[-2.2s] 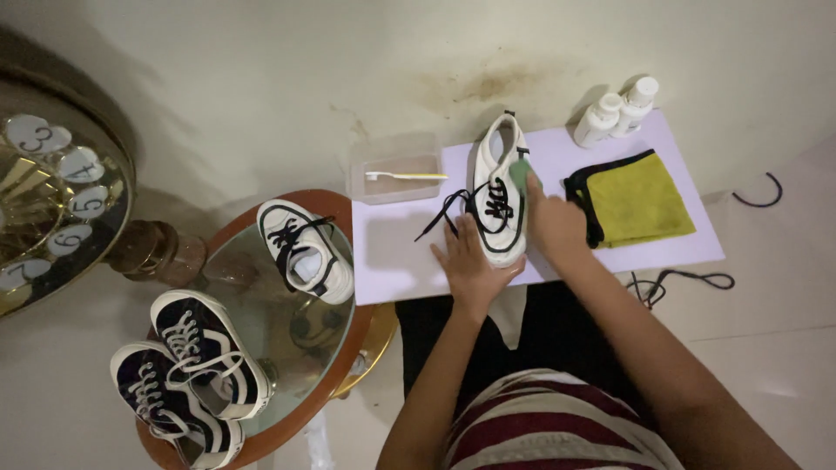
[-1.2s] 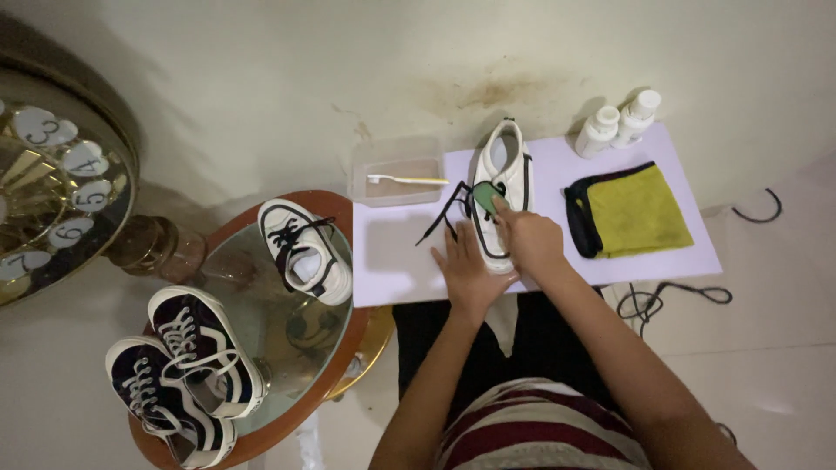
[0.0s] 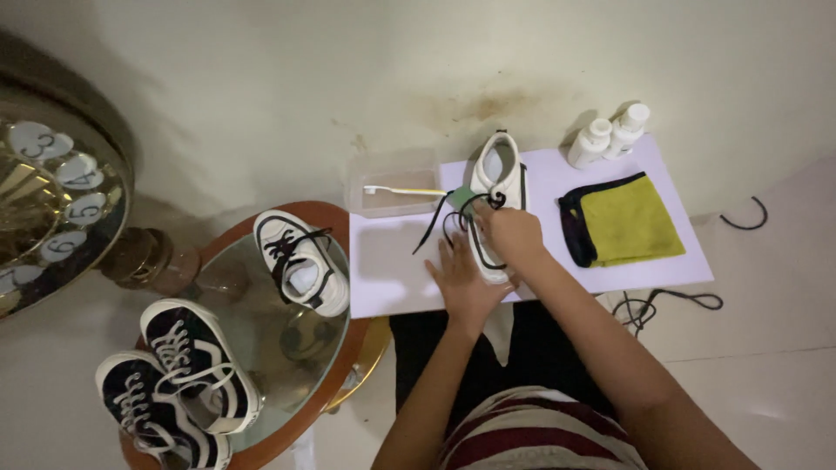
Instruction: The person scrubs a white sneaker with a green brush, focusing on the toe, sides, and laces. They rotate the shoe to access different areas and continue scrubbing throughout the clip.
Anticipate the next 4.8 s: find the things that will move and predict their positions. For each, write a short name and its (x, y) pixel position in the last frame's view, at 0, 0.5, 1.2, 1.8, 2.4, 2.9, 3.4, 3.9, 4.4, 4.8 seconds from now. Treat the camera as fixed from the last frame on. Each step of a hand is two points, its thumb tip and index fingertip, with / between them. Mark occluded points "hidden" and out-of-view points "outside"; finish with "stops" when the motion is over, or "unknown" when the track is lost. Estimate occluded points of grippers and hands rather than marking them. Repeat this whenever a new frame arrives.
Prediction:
white sneaker with black laces: (496, 204) (497, 206) (497, 215) (495, 210) (494, 247) (501, 254) (499, 252) (503, 254) (505, 250) (494, 240)
green scrubbing brush: (466, 202) (520, 241) (522, 228) (558, 225) (515, 211) (520, 227) (520, 230) (526, 218) (516, 263) (510, 290)
left hand: (517, 278)/(461, 232) (524, 275)/(467, 236) (519, 280)/(464, 242) (508, 206)/(489, 191) (488, 241)/(487, 249) (490, 254)/(500, 228) (490, 251)/(482, 218) (496, 257)/(485, 224) (498, 257)/(483, 223) (486, 250)/(479, 216)
right hand: (480, 221)/(478, 214) (532, 263)/(535, 255) (534, 250)/(531, 241) (561, 238)/(566, 225) (521, 236)/(520, 209) (521, 268)/(525, 229) (516, 270)/(526, 228) (523, 260)/(530, 218) (525, 312)/(525, 261) (523, 338)/(515, 292)

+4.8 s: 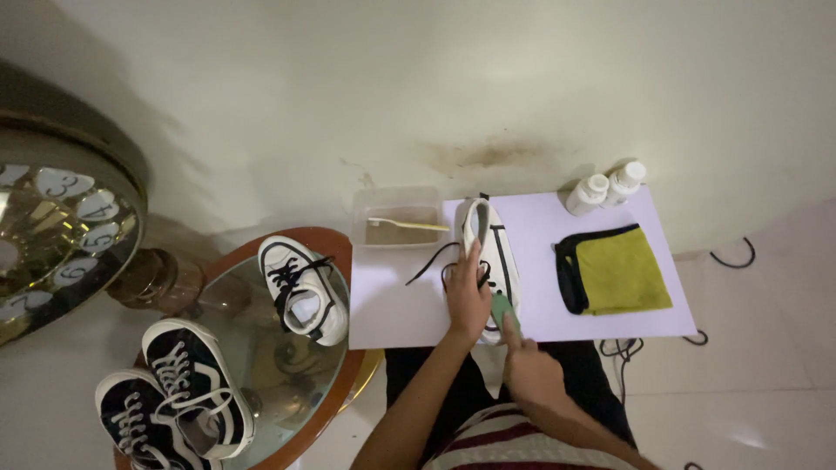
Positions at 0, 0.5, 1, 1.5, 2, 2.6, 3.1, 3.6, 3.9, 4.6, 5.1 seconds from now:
white sneaker with black laces: (491, 266) (487, 266) (486, 264) (489, 266) (490, 270) (492, 267) (487, 271) (496, 266) (508, 275) stops
green scrubbing brush: (504, 313) (504, 306) (507, 270) (503, 246) (503, 243) (455, 224) (419, 213) (536, 312) (526, 303) (534, 283) (496, 330)
left hand: (482, 273)/(477, 241) (482, 279)/(475, 241) (483, 272)/(480, 238) (484, 261)/(475, 265) (486, 272)/(474, 264) (479, 266)/(470, 271) (428, 304)/(413, 285) (517, 334)/(497, 309) (484, 347)/(484, 278) (496, 338)/(458, 285) (493, 336)/(457, 284)
right hand: (514, 362)/(508, 316) (513, 349)/(509, 307) (511, 297)/(516, 292) (507, 284)/(508, 246) (508, 266)/(507, 255) (476, 248)/(463, 227) (430, 221)/(431, 219) (546, 333)/(547, 309) (546, 314)/(535, 298) (547, 275)/(563, 277) (504, 316)/(523, 321)

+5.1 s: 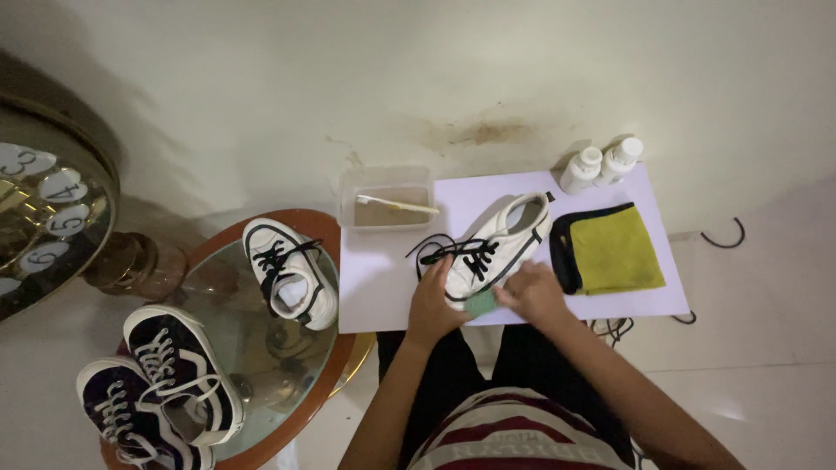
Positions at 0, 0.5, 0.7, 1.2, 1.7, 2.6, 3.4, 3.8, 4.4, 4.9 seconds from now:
green scrubbing brush: (486, 302) (498, 290) (533, 242) (484, 295) (477, 296) (496, 273) (476, 306) (482, 299) (533, 235) (491, 297)
right hand: (493, 288)/(512, 293) (516, 278)/(526, 276) (546, 239)/(560, 248) (503, 277)/(509, 284) (487, 295)/(508, 292) (522, 283)/(528, 284) (497, 297)/(512, 301) (496, 297)/(506, 297) (545, 231)/(563, 246) (503, 296)/(522, 315)

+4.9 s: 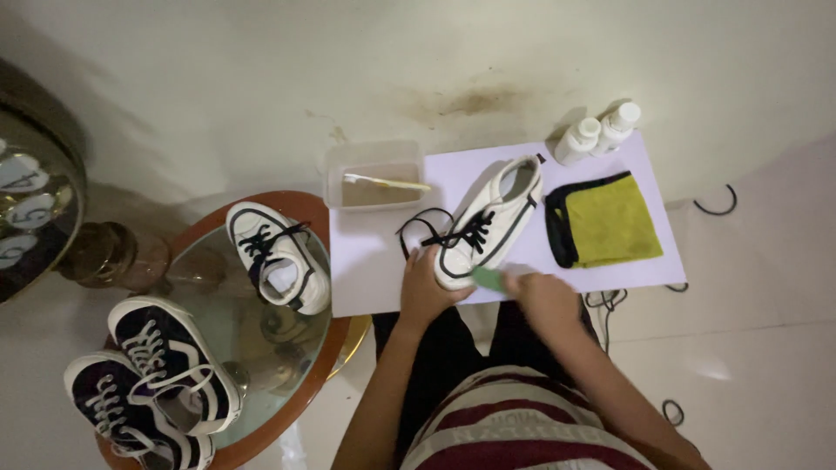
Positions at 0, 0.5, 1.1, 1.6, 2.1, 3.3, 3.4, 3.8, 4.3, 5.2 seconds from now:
green scrubbing brush: (492, 279) (479, 287) (467, 284) (507, 248) (532, 213) (524, 215) (531, 200) (528, 196) (491, 229) (459, 243)
left hand: (474, 293)/(442, 248) (471, 293)/(443, 250) (474, 285)/(432, 235) (477, 286)/(426, 227) (477, 285)/(432, 229) (479, 286)/(434, 229) (479, 286)/(435, 228) (477, 284)/(433, 227) (477, 283)/(441, 229) (474, 281)/(447, 245)
right hand: (505, 279)/(523, 296) (493, 290)/(511, 299) (479, 282)/(497, 285) (527, 250)/(536, 256) (543, 209)/(558, 221) (548, 219)/(557, 219) (544, 201)/(559, 204) (541, 195)/(556, 203) (507, 228)/(517, 241) (473, 240)/(488, 246)

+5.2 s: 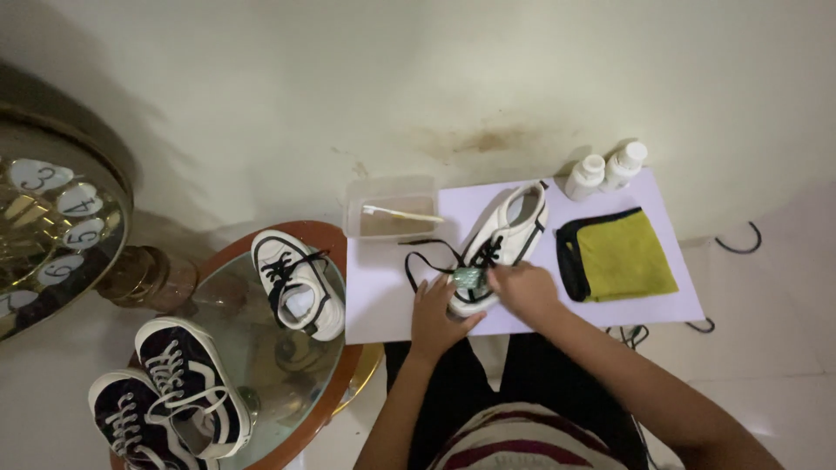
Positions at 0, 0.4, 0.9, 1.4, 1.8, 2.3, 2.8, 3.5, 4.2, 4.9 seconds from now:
white sneaker with black laces: (499, 247) (501, 248) (495, 241) (490, 240) (488, 233) (489, 230) (491, 235) (495, 239) (500, 244) (499, 237)
green scrubbing brush: (473, 278) (485, 294) (481, 271) (502, 224) (526, 216) (458, 222) (546, 314) (412, 195) (532, 230) (497, 257)
left hand: (487, 317)/(461, 280) (485, 317)/(460, 276) (484, 308)/(459, 269) (475, 306)/(458, 275) (472, 280)/(440, 262) (468, 281)/(440, 262) (479, 288)/(441, 274) (458, 281)/(444, 261) (478, 283)/(452, 262) (455, 278)/(444, 268)
right hand: (487, 276)/(502, 282) (503, 294)/(513, 296) (505, 273)/(509, 269) (520, 225)/(529, 244) (517, 227)/(539, 221) (459, 247)/(475, 241) (552, 341)/(540, 308) (429, 194)/(431, 196) (552, 234)/(563, 253) (521, 261)/(530, 283)

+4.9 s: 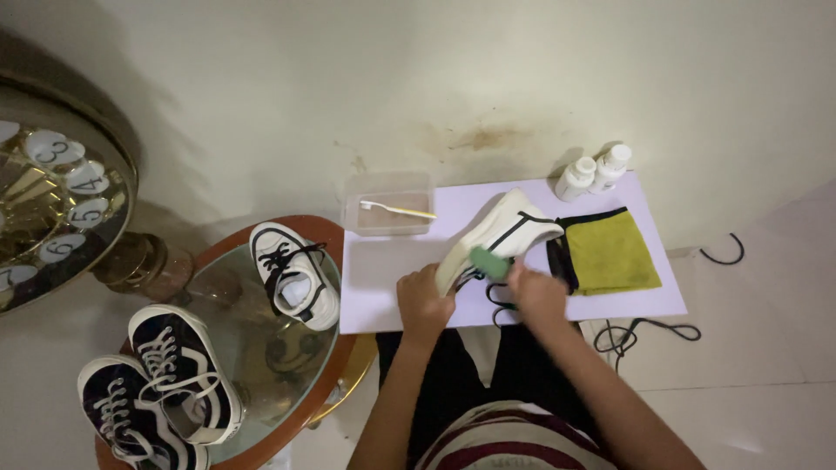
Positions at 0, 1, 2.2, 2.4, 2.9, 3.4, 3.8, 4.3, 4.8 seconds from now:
white sneaker with black laces: (495, 243) (472, 246) (501, 261) (501, 258) (490, 252) (490, 245) stops
green scrubbing brush: (492, 264) (487, 268) (486, 285) (488, 243) (470, 226) (476, 226) (484, 232) (485, 250) (485, 279)
left hand: (453, 282)/(442, 272) (445, 282)/(433, 280) (483, 310)/(459, 287) (477, 314)/(462, 300) (481, 297)/(467, 279) (482, 300)/(469, 266) (482, 293)/(464, 254) (480, 283)/(465, 249) (475, 293)/(463, 259)
right hand: (516, 267)/(525, 289) (511, 270)/(511, 294) (489, 332)/(495, 295) (489, 299)/(497, 247) (484, 281)/(482, 233) (470, 266)/(483, 229) (484, 270)/(491, 238) (480, 286)/(485, 267) (482, 325)/(494, 289)

